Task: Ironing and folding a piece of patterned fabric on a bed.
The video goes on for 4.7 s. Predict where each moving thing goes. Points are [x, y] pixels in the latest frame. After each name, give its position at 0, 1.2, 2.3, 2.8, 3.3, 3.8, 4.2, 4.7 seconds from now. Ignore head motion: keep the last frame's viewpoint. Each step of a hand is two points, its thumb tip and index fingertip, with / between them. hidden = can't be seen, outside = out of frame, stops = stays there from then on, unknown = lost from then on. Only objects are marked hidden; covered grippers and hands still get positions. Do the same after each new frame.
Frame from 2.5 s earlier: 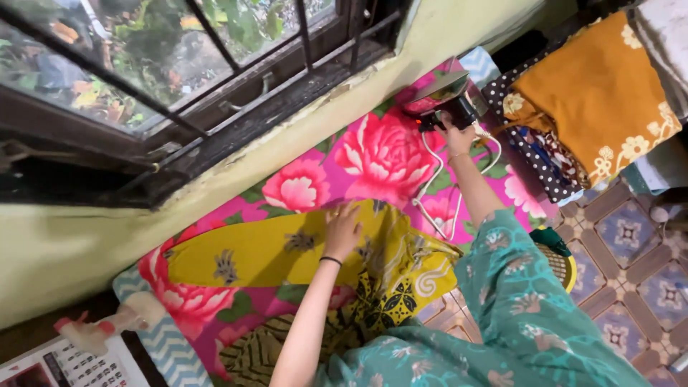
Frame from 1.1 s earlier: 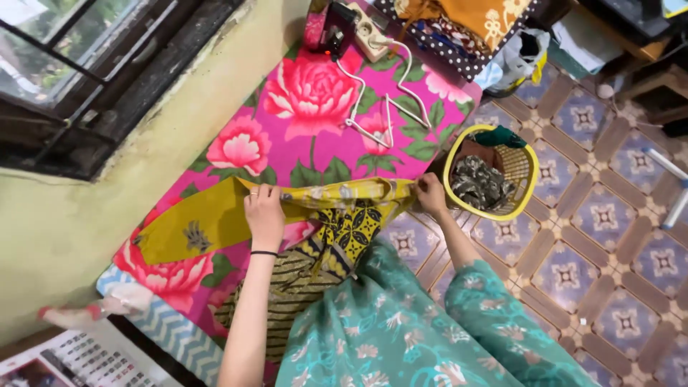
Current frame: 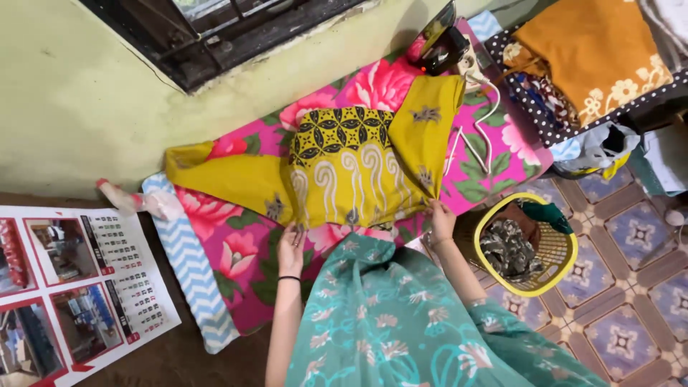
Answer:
yellow patterned batik garment: [346, 167] [354, 158] [333, 197] [307, 188] [347, 185] [366, 200] [353, 202] [388, 192]
left hand: [292, 232]/[292, 222] [355, 217]/[365, 190] [319, 259]/[321, 234] [305, 276]/[307, 249] [283, 253]/[292, 236] [296, 239]/[306, 224] [274, 226]/[278, 205] [298, 157]/[308, 129]
right hand: [432, 198]/[430, 197] [383, 182]/[376, 182] [430, 131]/[433, 125] [259, 218]/[232, 192] [426, 155]/[429, 151] [454, 205]/[450, 202] [433, 226]/[430, 225] [613, 239]/[605, 220]

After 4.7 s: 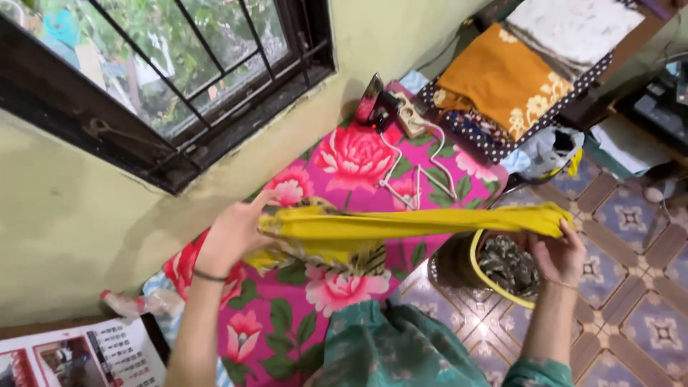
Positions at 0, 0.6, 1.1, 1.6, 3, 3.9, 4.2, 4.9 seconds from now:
yellow patterned batik garment: [349, 231] [457, 98] [369, 208] [308, 251] [302, 268] [288, 279] [290, 278] [283, 262]
left hand: [261, 220]/[265, 194] [372, 1]/outside [209, 217]/[230, 200] [275, 307]/[271, 319] [254, 343]/[252, 344] [276, 323]/[270, 311] [272, 323]/[270, 314] [282, 327]/[272, 305]
right hand: [560, 222]/[549, 208] outside [556, 281]/[550, 262] [427, 351]/[430, 353] [434, 187]/[435, 186] [333, 265]/[319, 256] [358, 196]/[356, 191] [353, 200]/[351, 185]

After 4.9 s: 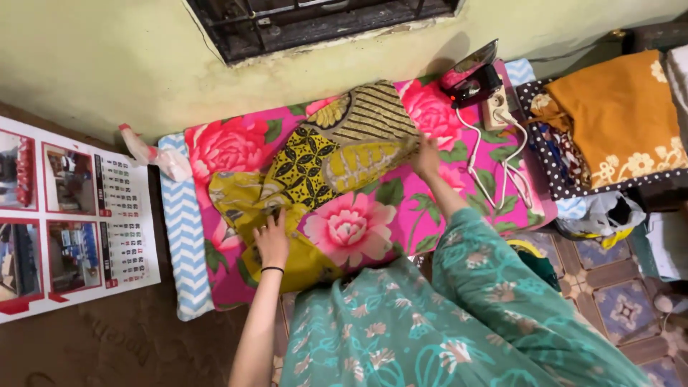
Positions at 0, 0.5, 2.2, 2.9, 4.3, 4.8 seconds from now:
yellow patterned batik garment: [310, 172] [305, 181] [326, 191] [332, 176] [346, 160] [346, 177]
left hand: [279, 231]/[279, 206] [279, 242]/[278, 221] [259, 226]/[249, 230] [254, 214]/[250, 217] [282, 223]/[279, 226] [275, 249]/[275, 255]
right hand: [409, 149]/[416, 133] [421, 134]/[421, 147] [435, 163]/[429, 165] [437, 160]/[431, 161] [451, 174]/[443, 174] [454, 192]/[452, 189]

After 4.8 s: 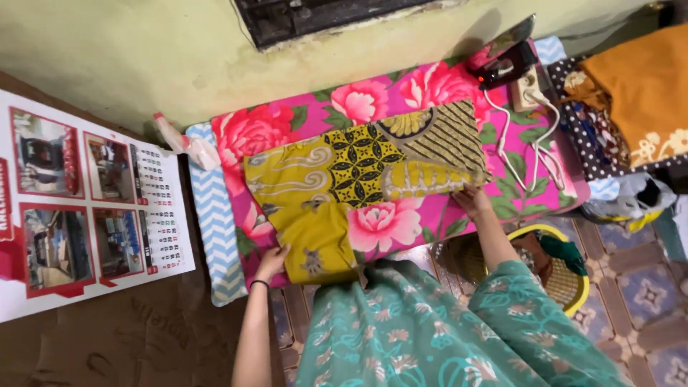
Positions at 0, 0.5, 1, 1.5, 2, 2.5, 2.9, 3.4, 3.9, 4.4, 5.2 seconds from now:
yellow patterned batik garment: [358, 169] [353, 164] [339, 144] [339, 144] [363, 173] [370, 168] [369, 178] stops
black and pink clothes iron: [505, 58] [505, 58] [485, 69] [402, 140] [356, 142] [315, 159] [334, 168] [474, 132] [410, 139] [520, 120] [514, 129]
left hand: [289, 242]/[290, 248] [261, 198]/[257, 200] [310, 203]/[280, 183] [307, 189]/[278, 170] [283, 204]/[276, 217] [278, 206]/[274, 217] [293, 202]/[270, 185] [334, 208]/[301, 175] [337, 209]/[304, 175] [338, 209]/[305, 175] [385, 212]/[349, 180]
right hand: [467, 182]/[465, 179] [493, 174]/[494, 172] [480, 90]/[497, 79] [410, 158]/[416, 144] [350, 166]/[360, 148] [323, 186]/[324, 171] [334, 187]/[336, 172] [460, 148]/[487, 143] [393, 174]/[404, 165] [485, 149]/[509, 144] [483, 150]/[504, 155]

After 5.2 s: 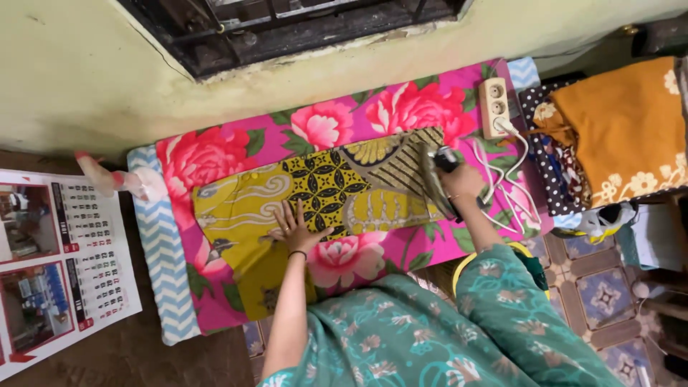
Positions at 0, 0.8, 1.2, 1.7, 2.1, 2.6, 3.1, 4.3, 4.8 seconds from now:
yellow patterned batik garment: [319, 193] [319, 193] [319, 193] [319, 193] [285, 173] [294, 171] [296, 166] [262, 217] [236, 216]
black and pink clothes iron: [446, 177] [517, 85] [511, 97] [377, 147] stops
left hand: [334, 232]/[297, 198] [350, 227]/[314, 193] [356, 229]/[319, 194] [281, 269]/[272, 248] [219, 297]/[214, 296] [228, 294]/[224, 291] [235, 296]/[229, 294] [230, 314]/[255, 311] [157, 254]/[169, 238]
right hand: [434, 170]/[455, 175] [502, 101]/[514, 92] [494, 111]/[502, 105] [381, 225]/[379, 221] [281, 292]/[289, 285] [283, 285]/[292, 280] [288, 288]/[299, 271] [276, 363]/[269, 330] [136, 239]/[131, 229]

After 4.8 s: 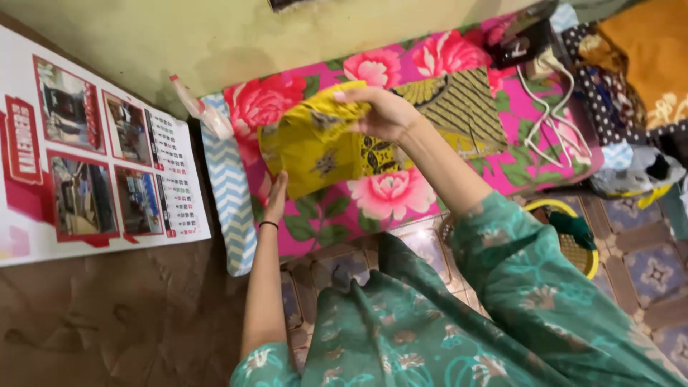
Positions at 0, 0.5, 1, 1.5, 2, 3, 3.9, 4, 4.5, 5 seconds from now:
yellow patterned batik garment: [365, 134] [356, 159] [368, 165] [386, 148] [380, 143] [445, 152] [439, 163] [439, 158] [436, 159] [447, 159]
left hand: [283, 176]/[284, 170] [284, 203]/[274, 213] [282, 217]/[281, 212] [353, 183]/[348, 166] [292, 192]/[273, 185] [430, 147]/[424, 115] [414, 132]/[409, 136] [409, 131]/[405, 133] [382, 169]/[371, 177] [404, 169]/[404, 151]
right hand: [341, 97]/[330, 96] [374, 115]/[360, 105] [438, 145]/[439, 130] [384, 165]/[382, 146] [396, 158]/[401, 133] [413, 195]/[411, 194] [487, 158]/[488, 161] [484, 155]/[487, 158] [446, 205]/[445, 209] [446, 203]/[457, 202]

